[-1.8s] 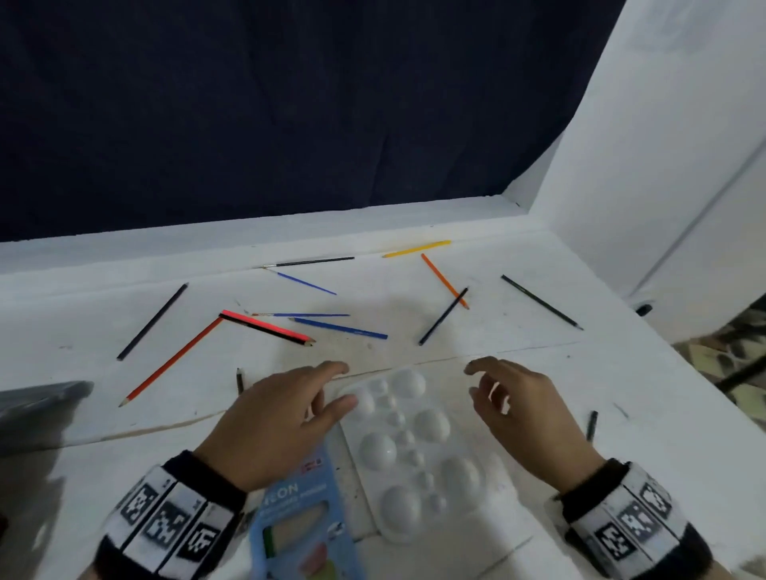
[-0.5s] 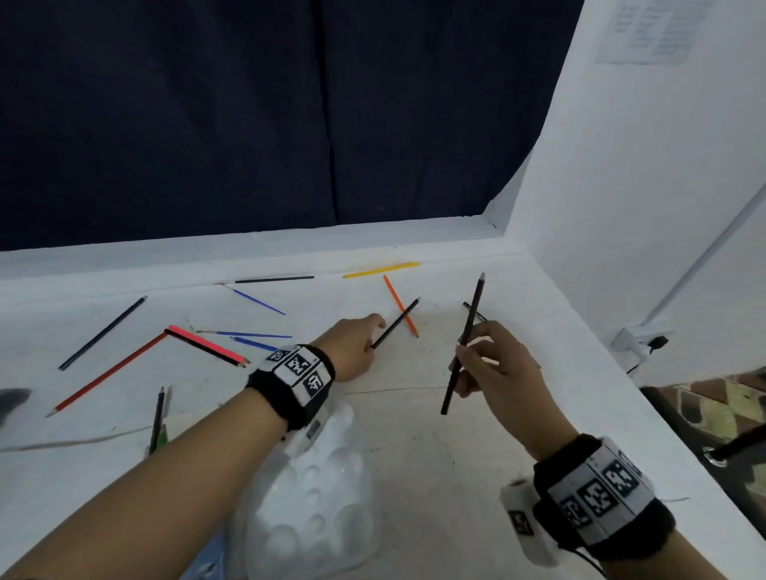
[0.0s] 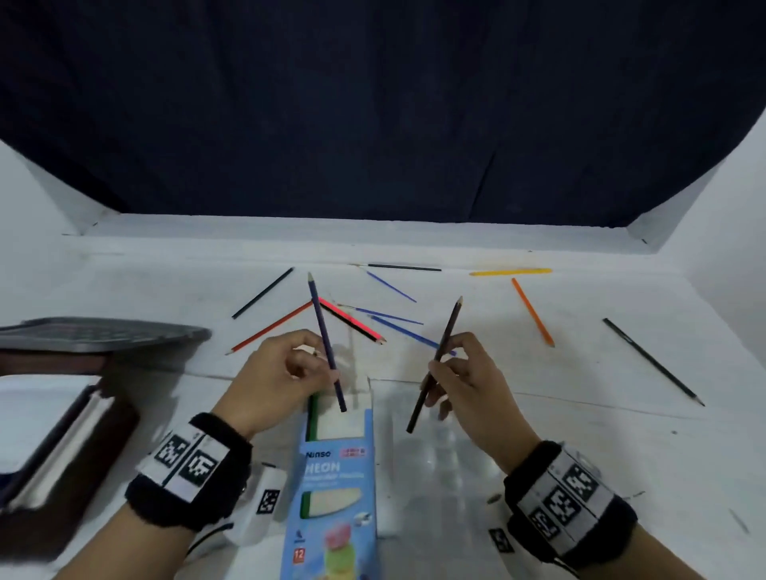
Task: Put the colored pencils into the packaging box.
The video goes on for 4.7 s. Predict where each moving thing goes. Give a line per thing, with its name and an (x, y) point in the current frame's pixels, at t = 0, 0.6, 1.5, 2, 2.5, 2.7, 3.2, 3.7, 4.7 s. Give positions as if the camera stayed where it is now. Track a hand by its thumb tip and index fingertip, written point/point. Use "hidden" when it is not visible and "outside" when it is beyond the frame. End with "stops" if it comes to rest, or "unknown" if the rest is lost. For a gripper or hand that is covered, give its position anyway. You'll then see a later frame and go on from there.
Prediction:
dark brown pencil: (434, 365) (344, 379) (321, 394) (309, 438) (309, 443) (309, 443) hidden hidden hidden
navy blue pencil: (327, 342) (306, 386) (309, 418) (303, 441) (302, 444) (302, 444) hidden hidden hidden
red pencil: (270, 328) (270, 328) (270, 328) (270, 328) (270, 328) (270, 328) (270, 328) (265, 380) (322, 380)
blue pencil: (413, 336) (413, 336) (413, 336) (413, 336) (413, 336) (413, 336) (407, 357) (404, 356) (361, 375)
left hand: (337, 378)/(332, 364) (321, 411)/(299, 405) (306, 453)/(321, 405) (294, 468)/(308, 439) (301, 447)/(315, 426) (291, 394)/(301, 371) (264, 368)/(267, 361) (241, 404)/(249, 400) (320, 349)/(311, 339)
right hand: (436, 365)/(439, 358) (349, 377)/(358, 359) (332, 432)/(320, 376) (336, 431)/(321, 443) (396, 356)/(387, 343) (416, 362)/(407, 339) (432, 370)/(432, 373) (431, 364)/(419, 362) (362, 380)/(358, 378)

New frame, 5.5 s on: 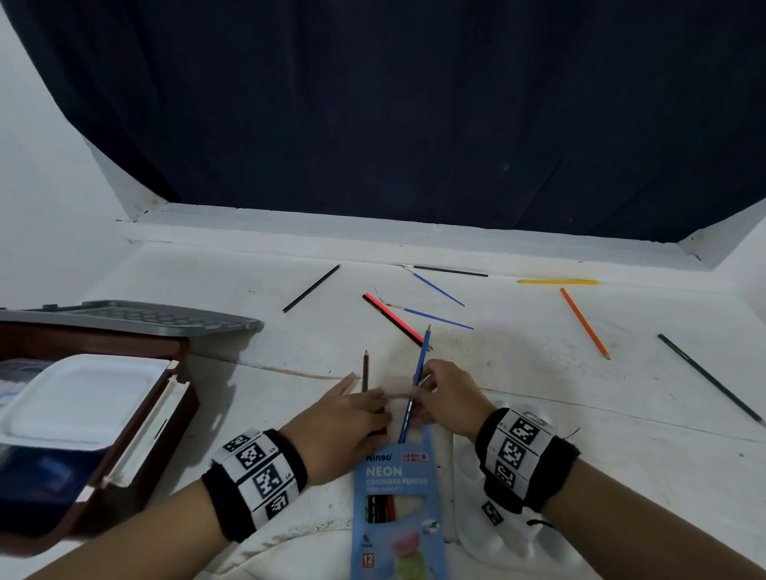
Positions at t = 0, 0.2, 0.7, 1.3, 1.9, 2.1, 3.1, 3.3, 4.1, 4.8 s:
blue colored pencil box: (396, 496) (396, 497) (393, 500) (393, 502) (394, 503) (394, 501) (393, 477) (393, 477) (393, 477) (394, 484)
red pencil: (390, 505) (386, 442) (386, 442) (386, 442) (386, 442) (386, 442) (386, 442) (386, 442) (386, 442) hidden
blue pencil: (415, 385) (410, 389) (396, 400) (390, 437) stops
neon pink pencil: (399, 319) (399, 319) (399, 319) (399, 319) (399, 319) (398, 322) (492, 346) (479, 330) (438, 365) (417, 397)
black pencil: (395, 322) (395, 322) (395, 322) (395, 322) (395, 322) (395, 322) (394, 345) (411, 339) (394, 359) (390, 405)
left hand: (386, 437)/(382, 435) (380, 463)/(385, 447) (371, 459)/(375, 421) (370, 458)/(379, 410) (370, 451)/(377, 404) (375, 428)/(385, 401) (399, 339)/(406, 346) (404, 352)/(412, 348) (396, 340)/(388, 340) (400, 427)/(401, 390)
right hand: (410, 389)/(416, 387) (408, 393)/(413, 385) (402, 416)/(386, 387) (402, 445)/(398, 462) (422, 352)/(416, 345) (424, 354)/(428, 355) (527, 367)/(525, 368) (518, 330)/(517, 334) (452, 315)/(450, 319) (418, 368)/(414, 356)

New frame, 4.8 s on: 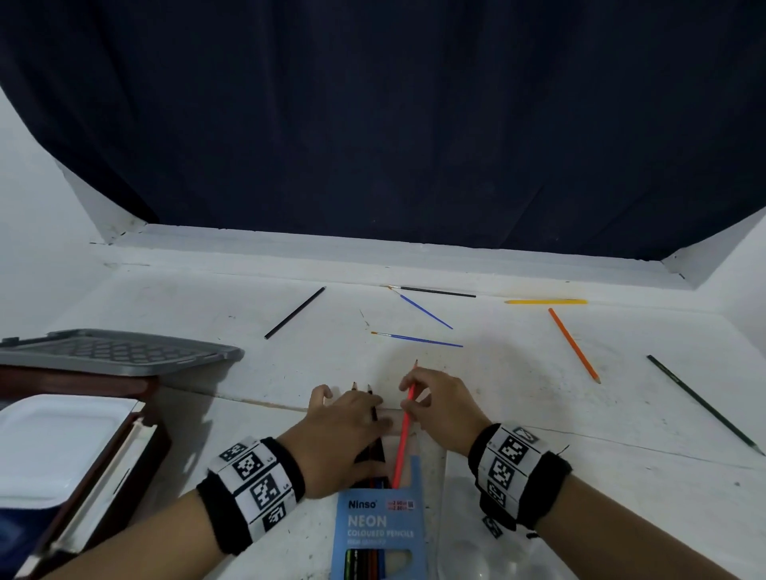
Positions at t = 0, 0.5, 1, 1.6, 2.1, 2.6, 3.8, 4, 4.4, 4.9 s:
blue colored pencil box: (381, 529) (380, 540) (379, 544) (380, 546) (376, 546) (375, 550) (378, 519) stops
neon pink pencil: (405, 431) (405, 441) (398, 453) (388, 482) stops
black pencil: (376, 440) (387, 460) (385, 482) stops
dark purple pencil: (296, 312) (296, 312) (296, 312) (296, 312) (296, 312) (296, 312) (351, 320) (403, 335) (423, 366) (376, 389)
orange pencil: (574, 346) (574, 346) (574, 346) (574, 346) (574, 346) (574, 346) (574, 346) (574, 346) (564, 363) (511, 376)
left hand: (386, 467)/(388, 422) (394, 503)/(388, 495) (353, 503)/(369, 461) (355, 504)/(363, 462) (356, 504)/(370, 453) (360, 497)/(375, 450) (335, 330)/(351, 328) (398, 348)/(413, 339) (423, 377)/(427, 365) (380, 406)/(381, 385)
right hand: (405, 399)/(401, 386) (406, 409)/(400, 393) (392, 444)/(390, 422) (398, 467)/(370, 448) (399, 459)/(374, 446) (400, 454)/(376, 464) (528, 365)/(529, 357) (556, 370)/(564, 350) (579, 391)/(565, 385) (504, 364)/(500, 361)

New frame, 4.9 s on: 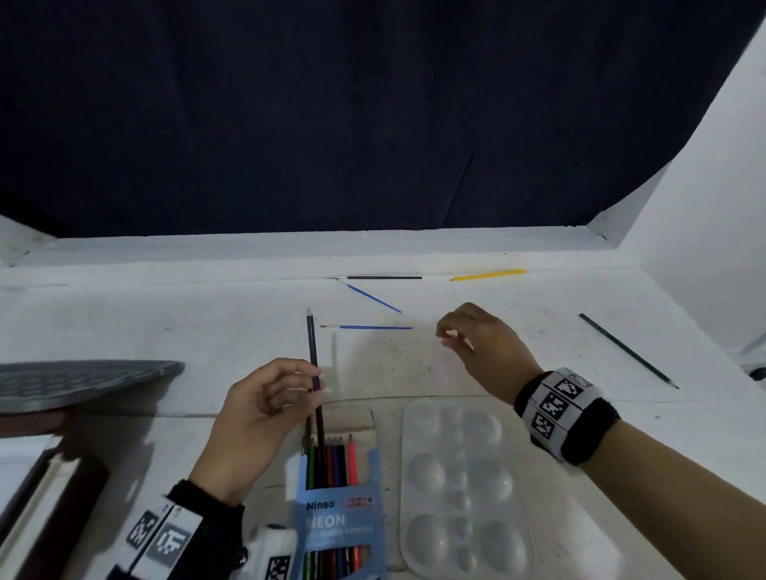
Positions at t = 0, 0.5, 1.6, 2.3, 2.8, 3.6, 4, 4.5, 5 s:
blue colored pencil box: (340, 526) (340, 526) (336, 540) (336, 543) (337, 544) (342, 499) stops
dark purple pencil: (316, 383) (343, 405) (348, 467) (354, 476) hidden hidden hidden hidden hidden
orange pencil: (455, 350) (385, 377) (373, 411) (359, 435) (358, 467) (361, 473) stops
dark green pencil: (628, 350) (628, 350) (628, 350) (628, 350) (628, 350) (628, 350) (628, 350) (625, 347) (581, 334)
left hand: (322, 399)/(322, 379) (351, 415)/(347, 402) (359, 494)/(357, 495) (326, 508)/(346, 452) (335, 500)/(348, 450) (468, 346)/(471, 339) (482, 284)/(474, 272) (466, 282)/(466, 281) (471, 273)/(477, 280)
right hand: (446, 339)/(442, 337) (398, 335)/(396, 337) (374, 377)/(373, 347) (366, 455)/(360, 437) (366, 482)/(371, 496) (593, 365)/(588, 346) (634, 357)/(647, 333) (642, 363)/(641, 362) (590, 329)/(591, 334)

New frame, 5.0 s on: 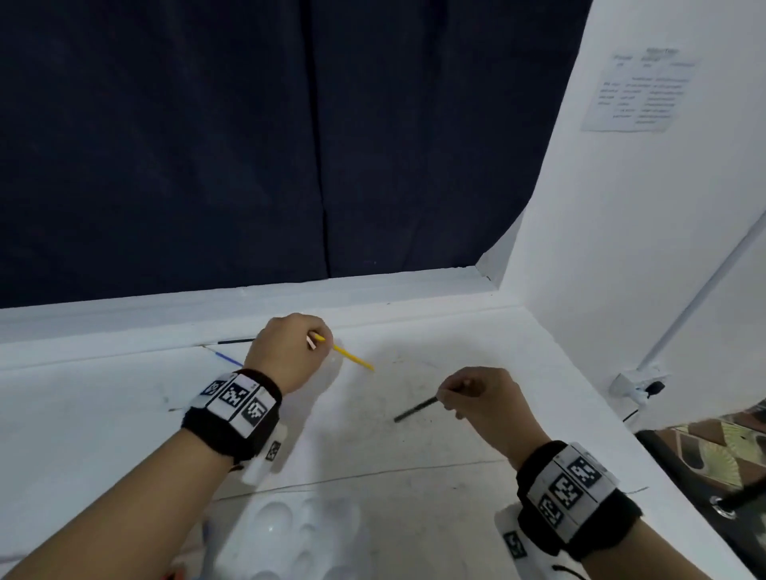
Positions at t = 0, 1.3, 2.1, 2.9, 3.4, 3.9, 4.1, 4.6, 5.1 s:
yellow pencil: (341, 352) (137, 554) outside outside stops
dark green pencil: (431, 402) (206, 491) (199, 517) (184, 565) (209, 555) (198, 570) outside hidden hidden
left hand: (324, 339)/(330, 346) (179, 476)/(172, 481) outside/(183, 552) outside outside outside/(181, 567) outside/(181, 566) outside/(183, 567) outside/(144, 548)
right hand: (444, 394)/(442, 401) (199, 455)/(209, 437) (198, 510)/(204, 478) (185, 556)/(183, 548) (199, 527)/(219, 493) (183, 551)/(214, 517) (185, 556)/(209, 542) outside outside/(198, 575)

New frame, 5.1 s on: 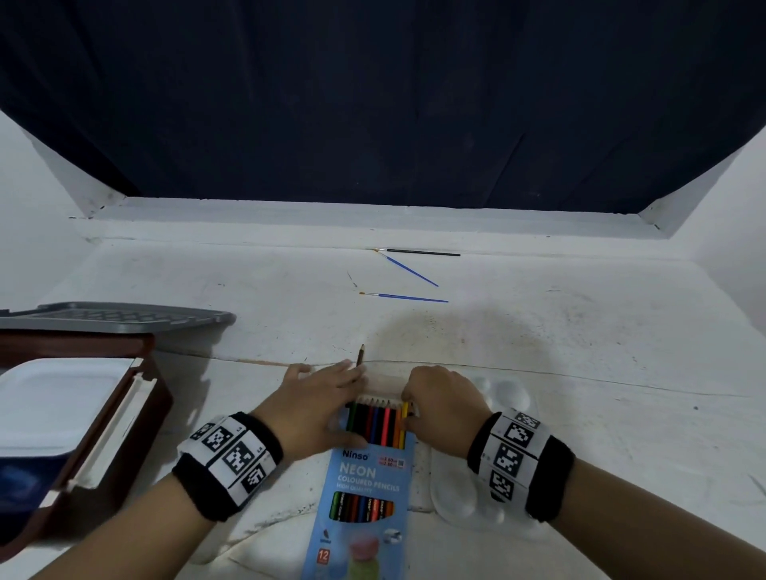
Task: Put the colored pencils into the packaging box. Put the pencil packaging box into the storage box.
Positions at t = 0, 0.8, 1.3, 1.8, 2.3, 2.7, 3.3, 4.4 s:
blue colored pencil box: (364, 490) (363, 491) (363, 490) (363, 490) (356, 455) (346, 380) (352, 395) (295, 407)
neon pink pencil: (385, 433) (385, 433) (385, 433) (385, 433) (379, 402) (368, 333) hidden hidden
orange pencil: (397, 433) (397, 433) (397, 433) (397, 433) (390, 404) (382, 335) hidden hidden
yellow pencil: (403, 431) (403, 431) (403, 431) (403, 431) (391, 402) (377, 326) hidden hidden
left hand: (369, 438)/(375, 375) (362, 456)/(360, 388) (362, 452)/(361, 394) (364, 428)/(348, 404) (346, 343)/(348, 374) (319, 295)/(319, 277) (327, 351)/(326, 344) (202, 426)/(197, 374)
right hand: (404, 414)/(412, 403) (390, 430)/(412, 411) (399, 430)/(418, 408) (388, 407)/(398, 391) (392, 346)/(404, 350) (382, 300)/(380, 287) (377, 334)/(357, 332) (326, 376)/(316, 361)

